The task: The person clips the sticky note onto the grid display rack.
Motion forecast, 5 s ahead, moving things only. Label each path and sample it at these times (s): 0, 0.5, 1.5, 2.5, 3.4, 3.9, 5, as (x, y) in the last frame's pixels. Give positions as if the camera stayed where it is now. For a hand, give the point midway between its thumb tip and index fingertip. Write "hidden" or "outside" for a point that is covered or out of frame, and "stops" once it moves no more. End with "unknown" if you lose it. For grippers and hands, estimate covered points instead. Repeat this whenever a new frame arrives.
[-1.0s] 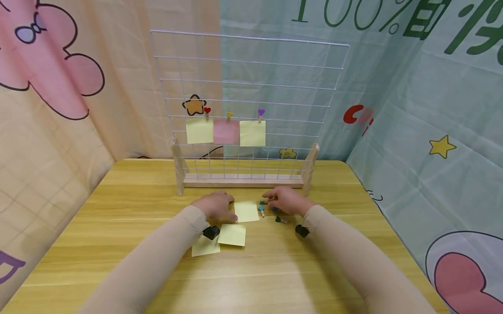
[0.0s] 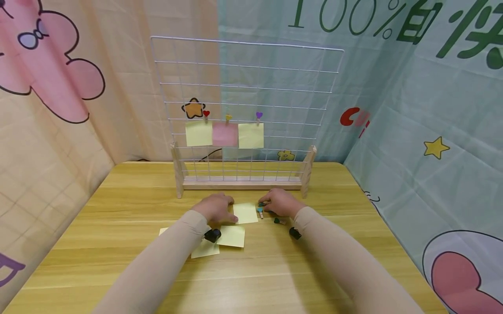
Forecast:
yellow sticky note: (245, 213) (245, 213) (245, 213) (251, 217) (254, 216) (254, 219) (258, 215)
teal heart clothespin: (262, 204) (262, 205) (263, 205) (269, 196) (273, 195) (277, 193) (278, 192)
left hand: (234, 212) (234, 214) (235, 215) (241, 215) (244, 213) (248, 212) (248, 207)
right hand: (259, 207) (258, 207) (260, 209) (266, 199) (270, 197) (273, 195) (277, 190)

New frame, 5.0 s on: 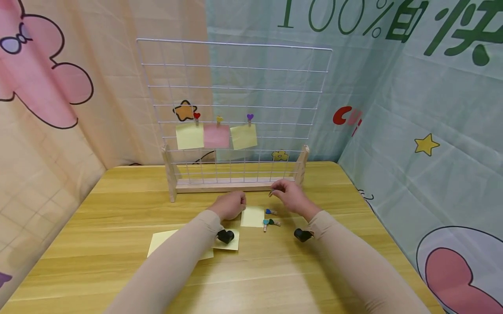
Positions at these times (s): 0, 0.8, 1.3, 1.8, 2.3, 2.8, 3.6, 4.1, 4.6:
yellow sticky note: (252, 216) (252, 200) (251, 192) (251, 186) (252, 181) (257, 171) (261, 155) (263, 150) (266, 146)
teal heart clothespin: (272, 193) (273, 190) (275, 184) (275, 181) (276, 178) (280, 170) (281, 156) (283, 148) (282, 140)
left hand: (242, 208) (246, 193) (244, 182) (240, 178) (244, 172) (249, 165) (252, 150) (254, 144) (256, 141)
right hand: (271, 191) (273, 189) (275, 184) (276, 182) (278, 178) (281, 170) (284, 155) (285, 147) (285, 139)

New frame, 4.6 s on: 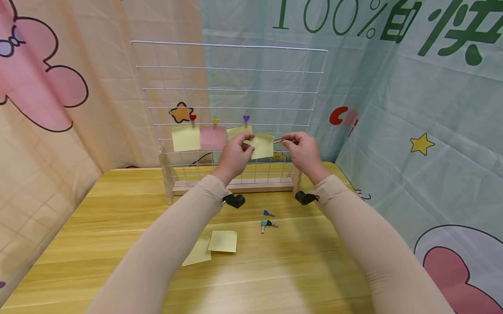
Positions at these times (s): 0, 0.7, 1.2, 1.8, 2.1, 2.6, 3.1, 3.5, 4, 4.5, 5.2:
yellow sticky note: (263, 147) (264, 142) (265, 141) (265, 139) stops
teal heart clothespin: (279, 140) (278, 133) (276, 129) (273, 126) (273, 124) (271, 123) (268, 124) stops
right hand: (281, 140) (280, 132) (278, 129) (275, 125) (274, 123) (272, 121) (268, 121) stops

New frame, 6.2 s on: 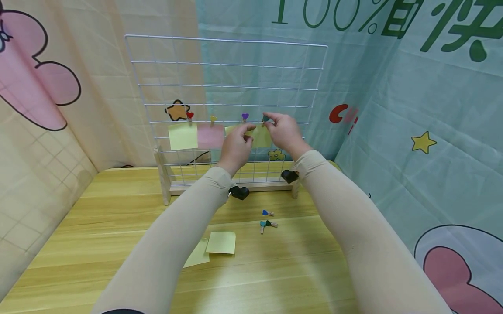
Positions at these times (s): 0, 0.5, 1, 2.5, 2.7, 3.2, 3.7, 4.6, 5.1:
left hand: (253, 131) (253, 131) (253, 131) (224, 154) (215, 160) (195, 171) (182, 182) (164, 214) (159, 234)
right hand: (262, 116) (262, 115) (261, 116) (272, 147) (270, 156) (268, 169) (268, 180) (268, 202) (270, 213)

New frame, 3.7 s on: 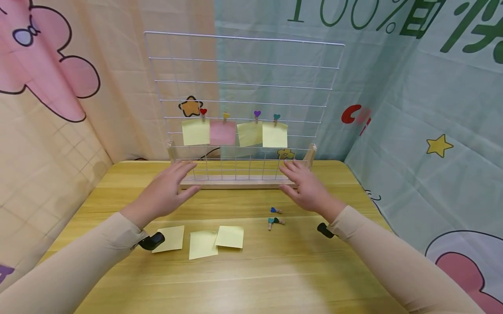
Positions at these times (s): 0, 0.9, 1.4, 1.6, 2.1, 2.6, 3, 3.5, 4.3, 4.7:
left hand: (195, 176) (176, 207) (171, 226) (169, 230) (167, 236) (168, 237) (167, 238) (163, 240) (159, 243) (159, 243)
right hand: (278, 178) (277, 199) (279, 211) (279, 213) (277, 216) (276, 216) (276, 216) (275, 210) (271, 212) (272, 213)

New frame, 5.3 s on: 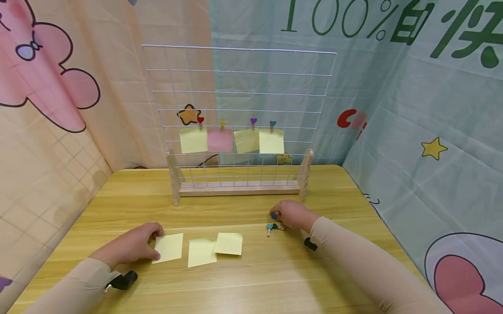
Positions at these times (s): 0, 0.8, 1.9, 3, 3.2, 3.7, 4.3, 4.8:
yellow sticky note: (168, 248) (167, 248) (165, 236) (183, 212) (189, 207) (208, 195) (238, 175) (262, 159)
dark blue heart clothespin: (274, 216) (278, 210) (281, 208) (280, 197) (280, 193) (287, 183) (292, 172) (299, 159)
left hand: (158, 250) (160, 243) (158, 226) (173, 207) (180, 202) (201, 190) (231, 170) (253, 153)
right hand: (272, 217) (275, 214) (277, 208) (278, 199) (280, 194) (286, 183) (294, 172) (301, 158)

